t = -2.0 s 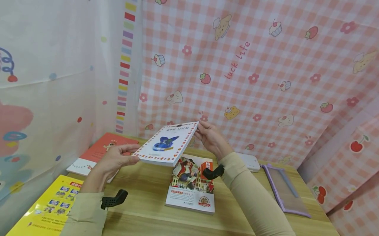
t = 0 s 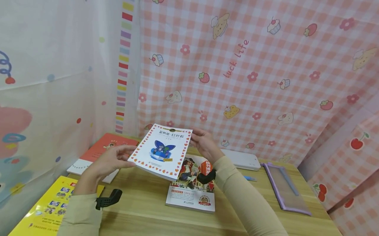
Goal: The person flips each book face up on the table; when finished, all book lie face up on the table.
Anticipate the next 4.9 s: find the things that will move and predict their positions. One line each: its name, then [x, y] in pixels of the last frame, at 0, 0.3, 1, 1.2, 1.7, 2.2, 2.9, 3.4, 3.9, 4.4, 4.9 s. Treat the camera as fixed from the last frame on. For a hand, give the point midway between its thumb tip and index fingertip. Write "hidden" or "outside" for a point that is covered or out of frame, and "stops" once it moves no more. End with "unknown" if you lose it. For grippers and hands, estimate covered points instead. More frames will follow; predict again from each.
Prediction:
white book with blue butterfly cover: [162, 151] [159, 152] [155, 157] [153, 158] [151, 163] [149, 167] [148, 171] stops
left hand: [138, 154] [135, 155] [132, 160] [131, 162] [130, 166] [128, 170] [127, 174] [125, 177] [125, 178] [106, 163] [89, 170]
right hand: [190, 131] [187, 133] [181, 136] [180, 137] [177, 140] [174, 144] [172, 148] [170, 150] [168, 164] [166, 167] [166, 167]

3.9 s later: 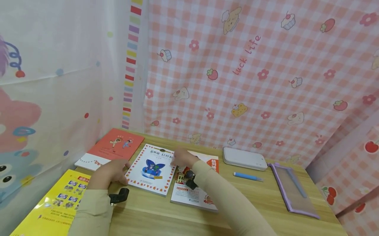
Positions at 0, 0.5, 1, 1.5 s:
left hand: [131, 174] [113, 158] [96, 165] [93, 165]

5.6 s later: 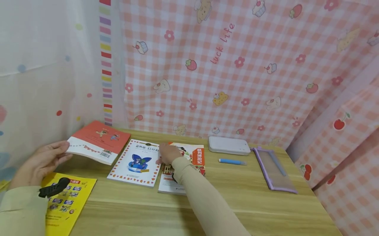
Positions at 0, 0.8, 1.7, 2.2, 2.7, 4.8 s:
red and white book with cartoon children: [98, 142] hidden [102, 139] [102, 141] [104, 144] [107, 147]
right hand: [160, 156] [160, 156] [157, 141] [143, 141] [142, 141] [143, 137]

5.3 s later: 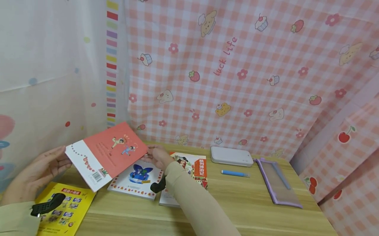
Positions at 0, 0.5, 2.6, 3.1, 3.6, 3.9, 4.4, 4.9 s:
red and white book with cartoon children: [108, 154] [108, 153] [110, 152] [109, 150] [110, 148] [110, 145] [110, 141] [110, 140]
right hand: [145, 146] [146, 147] [147, 145] [147, 143] [148, 142] [148, 141] stops

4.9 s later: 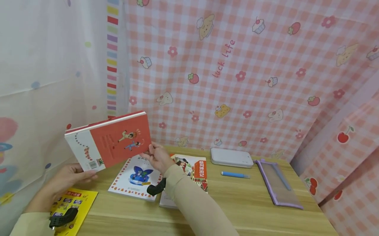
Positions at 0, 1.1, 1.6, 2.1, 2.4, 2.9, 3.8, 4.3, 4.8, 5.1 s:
red and white book with cartoon children: [110, 142] [112, 144] [114, 145] [117, 147] [116, 146] [117, 146] [117, 146] [119, 148] stops
right hand: [148, 141] [146, 135] [148, 138] [148, 134] [149, 129] [151, 125] [154, 127] stops

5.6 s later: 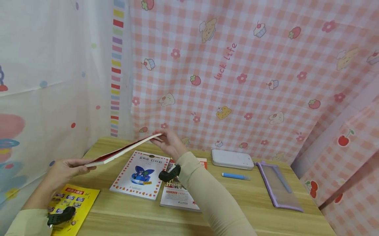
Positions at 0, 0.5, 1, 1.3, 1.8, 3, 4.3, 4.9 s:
left hand: [96, 162] [95, 162] [96, 161] [96, 161] [97, 161] [95, 158] [93, 160] [86, 160]
right hand: [158, 129] [160, 131] [160, 132] [160, 133] [161, 133] [162, 132] [153, 133] [147, 136]

